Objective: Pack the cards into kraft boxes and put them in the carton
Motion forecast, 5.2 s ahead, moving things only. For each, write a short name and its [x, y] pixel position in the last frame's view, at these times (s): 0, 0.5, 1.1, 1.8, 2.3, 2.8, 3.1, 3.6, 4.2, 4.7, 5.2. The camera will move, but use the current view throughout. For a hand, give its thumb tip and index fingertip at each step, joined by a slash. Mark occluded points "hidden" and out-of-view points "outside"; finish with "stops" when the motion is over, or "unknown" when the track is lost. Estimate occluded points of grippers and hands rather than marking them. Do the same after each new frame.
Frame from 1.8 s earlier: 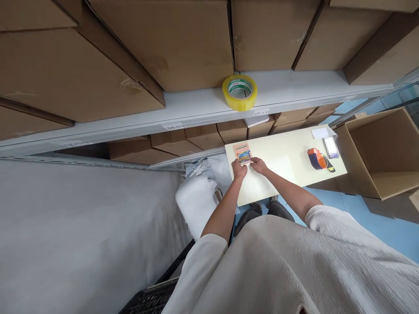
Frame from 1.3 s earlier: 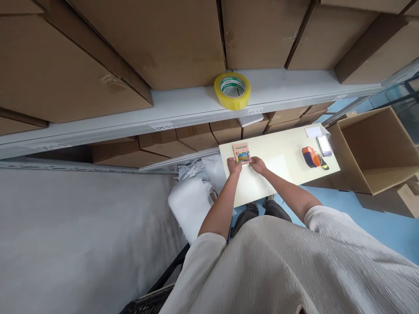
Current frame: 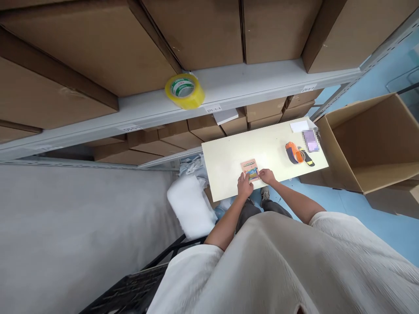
pink card pack: [250, 170] [249, 170] [249, 170] [249, 170] [249, 170] [250, 169] [249, 168] [242, 168] [239, 174] stops
translucent white foam wrap sheet: [251, 168] [254, 168] [257, 164] [249, 165] [247, 166] [248, 166] [248, 166] [240, 169] [236, 174] stops
left hand: [250, 184]/[248, 173] [253, 183]/[249, 172] [252, 185]/[249, 172] [249, 185]/[248, 174] [246, 182]/[249, 173] [251, 181]/[254, 175] [255, 177]/[253, 174] [242, 176]/[241, 175] [230, 179]/[231, 175] [230, 183]/[232, 176] [227, 181]/[226, 175]
right hand: [260, 176]/[258, 176] [268, 170]/[269, 167] [264, 172]/[266, 170] [257, 176]/[254, 170] [255, 175]/[251, 172] unknown

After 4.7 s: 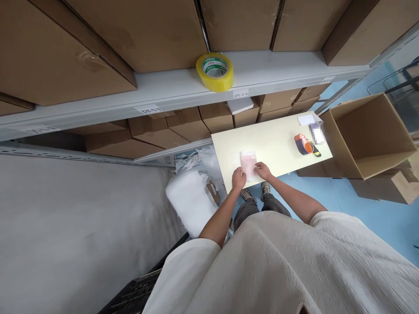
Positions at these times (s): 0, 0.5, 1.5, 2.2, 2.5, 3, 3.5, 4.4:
black and yellow utility knife: [316, 151] [316, 151] [316, 151] [316, 151] [316, 151] [310, 146] stops
right hand: [255, 168]/[254, 166] [255, 168]/[254, 165] [256, 167]/[255, 164] [290, 159]/[286, 156] [312, 155]/[308, 152] [309, 152]/[309, 149] [309, 153]/[308, 149] [310, 145]/[304, 144]

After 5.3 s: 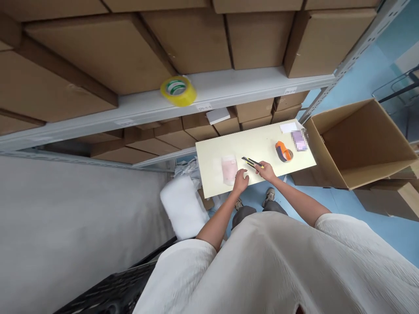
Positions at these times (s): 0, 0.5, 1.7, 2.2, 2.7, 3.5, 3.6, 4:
black and yellow utility knife: [253, 163] [222, 174] [216, 186] [217, 192] [227, 171] [255, 147] [260, 133] [262, 81]
left hand: [246, 176]/[248, 171] [216, 188]/[217, 180] [211, 193]/[210, 183] [211, 193]/[211, 183] [212, 193]/[211, 184] [233, 182]/[235, 175] [234, 180]/[236, 177] [235, 178]/[235, 175]
right hand: [254, 164]/[257, 168] [226, 176]/[225, 176] [220, 189]/[221, 188] [222, 193]/[225, 194] [228, 172]/[232, 176] [260, 148]/[256, 147] [265, 137]/[261, 134] [269, 89]/[266, 83]

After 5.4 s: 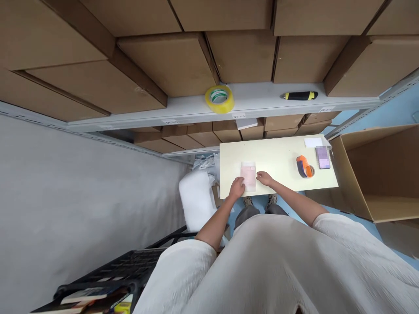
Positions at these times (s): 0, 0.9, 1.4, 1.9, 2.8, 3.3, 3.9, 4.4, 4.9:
pink card pack: [248, 177] [243, 175] [233, 177] [233, 176] [228, 158] [226, 159] [231, 158] stops
translucent white foam wrap sheet: [248, 175] [243, 174] [233, 176] [233, 175] [227, 158] [226, 159] [231, 158] stops
left hand: [242, 186]/[245, 178] [245, 181]/[246, 178] [231, 182]/[230, 176] [232, 182]/[231, 175] [228, 173]/[229, 164] [227, 172]/[229, 165] [235, 177]/[235, 169] [250, 197]/[247, 188] [221, 248]/[212, 239]
right hand: [256, 179]/[254, 175] [250, 174]/[250, 177] [241, 179]/[242, 178] [240, 178]/[241, 176] [236, 160]/[235, 156] [238, 162]/[237, 159] [248, 169]/[245, 167] [260, 185]/[257, 185] [225, 227]/[222, 228]

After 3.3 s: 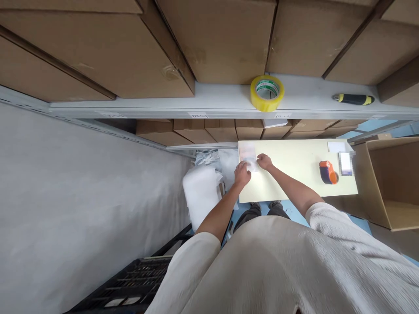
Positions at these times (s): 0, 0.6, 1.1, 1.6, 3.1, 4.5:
left hand: [247, 172]/[249, 164] [259, 179]/[258, 170] [276, 202]/[273, 192] [252, 258]/[243, 249] outside outside
right hand: [259, 162]/[257, 158] [272, 171]/[269, 169] [286, 189]/[282, 188] [255, 235]/[252, 236] outside outside

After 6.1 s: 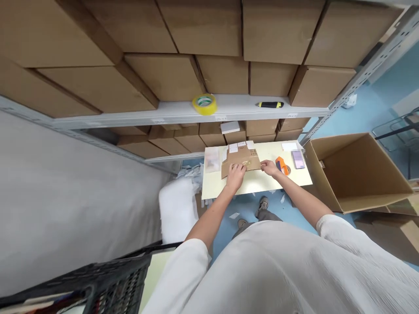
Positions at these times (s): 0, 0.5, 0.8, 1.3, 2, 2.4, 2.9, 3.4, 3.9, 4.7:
small kraft box with white labels: [241, 160] [249, 159] [249, 162] [249, 165] [249, 168] [245, 168] [243, 159] [246, 153] [243, 157] [245, 161]
left hand: [241, 171]/[246, 169] [254, 174]/[255, 172] [249, 168]/[251, 164] [247, 161]/[247, 154] [242, 167]/[235, 160] [234, 167]/[229, 161] [228, 158]/[226, 154] [232, 161]/[230, 153] [231, 161]/[230, 156] [236, 166]/[234, 157]
right hand: [261, 168]/[260, 165] [269, 170]/[267, 168] [265, 172]/[262, 172] [259, 176]/[257, 175] [260, 172]/[259, 168] [259, 166]/[259, 161] unknown

